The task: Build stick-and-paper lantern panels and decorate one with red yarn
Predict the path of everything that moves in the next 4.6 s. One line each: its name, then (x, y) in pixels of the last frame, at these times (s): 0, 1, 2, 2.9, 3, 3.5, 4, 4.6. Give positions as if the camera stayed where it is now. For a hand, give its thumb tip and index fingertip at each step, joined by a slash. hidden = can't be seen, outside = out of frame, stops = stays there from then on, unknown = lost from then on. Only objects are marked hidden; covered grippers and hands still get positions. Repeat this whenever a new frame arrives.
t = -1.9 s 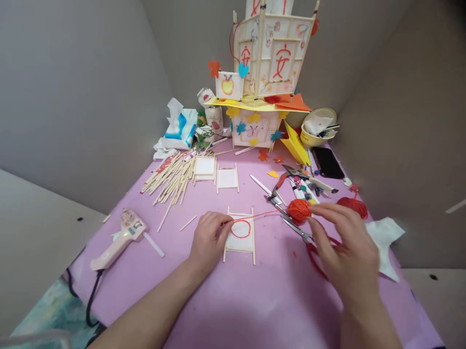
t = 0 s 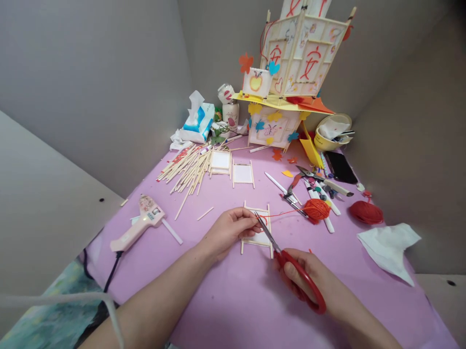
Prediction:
red-handled scissors: (284, 260) (287, 262) (289, 267) (297, 266) (304, 268) (312, 266) (304, 277) (301, 275)
left hand: (263, 220)/(258, 222) (263, 221)/(260, 224) (261, 226)/(259, 228) (251, 218)/(250, 221) (250, 215)/(252, 218) (261, 221)/(262, 227) (262, 218)/(264, 223) (265, 220)/(266, 225)
right hand: (274, 260)/(284, 276) (274, 262)/(288, 280) (274, 275)/(290, 281) (284, 276)/(299, 284) (290, 278)/(303, 285) (298, 276)/(314, 283) (295, 282)/(301, 295) (286, 276)/(302, 296)

